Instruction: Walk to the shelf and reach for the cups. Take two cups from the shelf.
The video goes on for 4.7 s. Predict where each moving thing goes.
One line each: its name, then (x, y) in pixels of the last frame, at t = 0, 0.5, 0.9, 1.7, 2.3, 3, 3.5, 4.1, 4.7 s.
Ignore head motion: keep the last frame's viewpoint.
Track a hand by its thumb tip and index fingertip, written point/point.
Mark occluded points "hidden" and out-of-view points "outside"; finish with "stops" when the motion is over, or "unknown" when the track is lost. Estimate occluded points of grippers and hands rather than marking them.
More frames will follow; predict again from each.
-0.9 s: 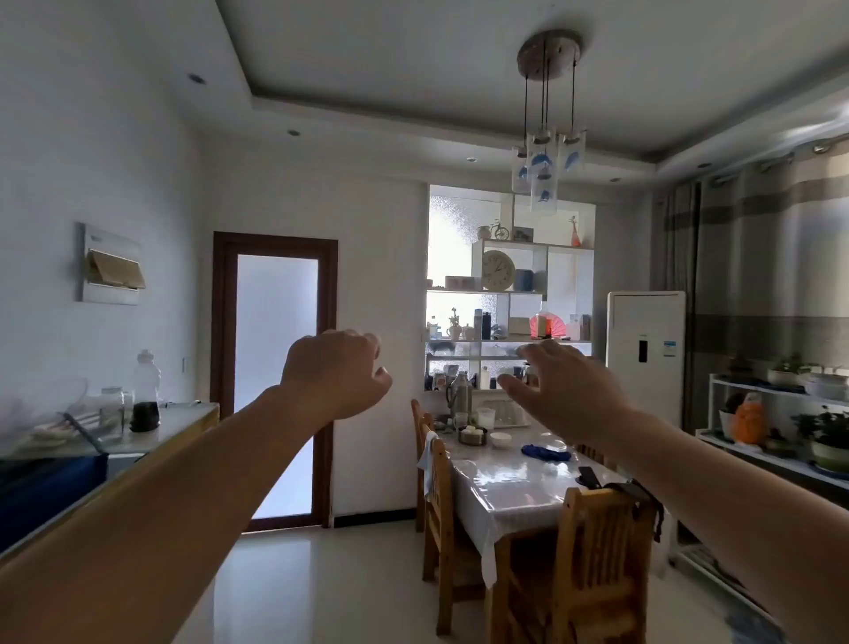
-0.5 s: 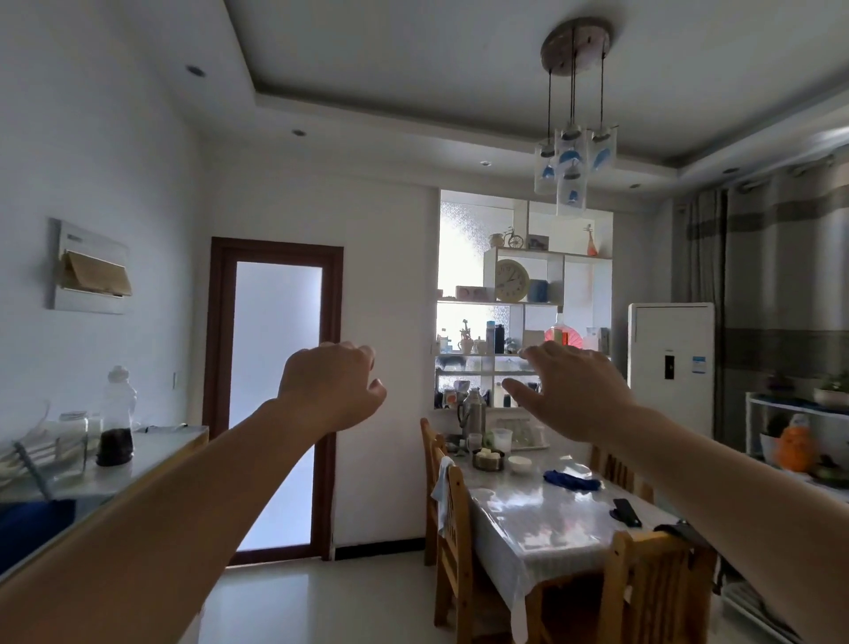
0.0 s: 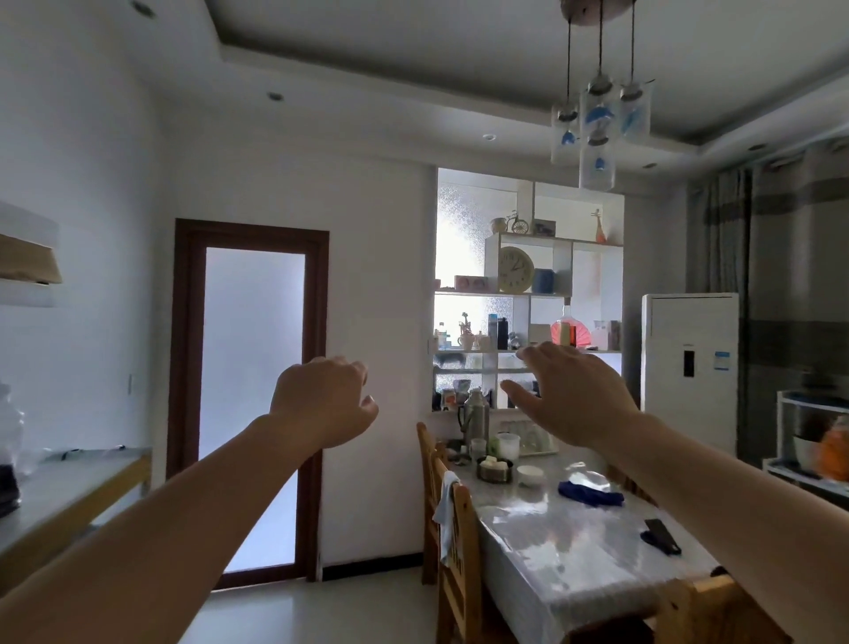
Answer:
left hand: (370, 390)/(355, 389) (412, 354)/(403, 348) (399, 357)/(392, 353) (383, 348)/(380, 346) (403, 340)/(401, 338) (416, 337)/(416, 337) (432, 341)/(432, 340) (448, 339)/(447, 337) (455, 337)/(453, 336)
right hand: (502, 381)/(519, 356) (488, 350)/(498, 339) (457, 357)/(466, 349) (421, 347)/(430, 341) (433, 340)/(441, 336) (438, 342)/(447, 337) (450, 344)/(459, 339) (464, 344)/(472, 340) (467, 342)/(474, 341)

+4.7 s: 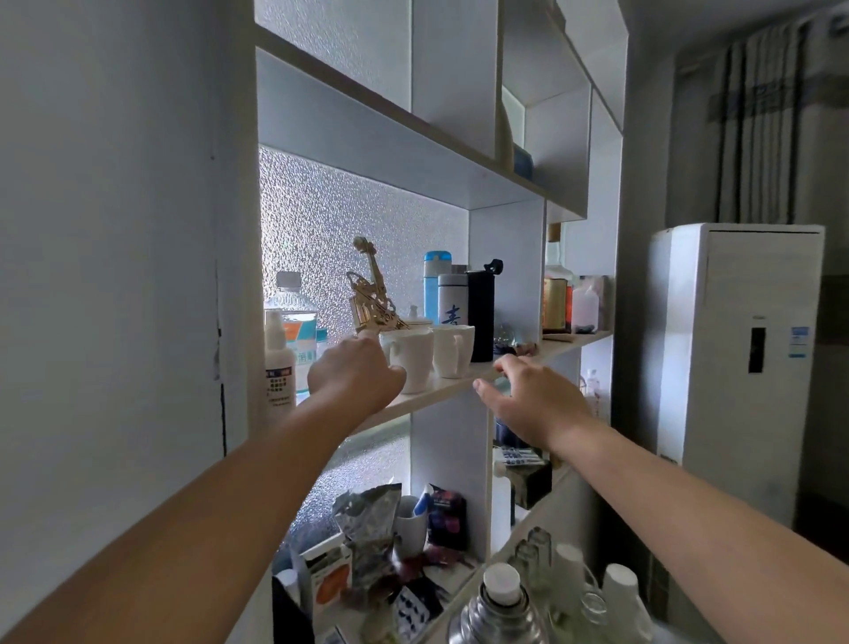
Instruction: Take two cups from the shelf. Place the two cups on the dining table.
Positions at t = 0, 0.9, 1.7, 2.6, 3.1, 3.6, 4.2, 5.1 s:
white ceramic mug: (409, 360) (408, 360) (409, 360) (531, 380) outside outside outside outside
white ceramic mug: (452, 351) (452, 349) (458, 351) (627, 368) outside hidden hidden outside
left hand: (393, 352)/(370, 342) (396, 364)/(385, 365) (400, 366)/(400, 366) (554, 390)/(545, 385) outside unknown
right hand: (477, 378)/(492, 366) (449, 352)/(460, 353) (465, 336)/(467, 343) (641, 378)/(644, 385) outside unknown

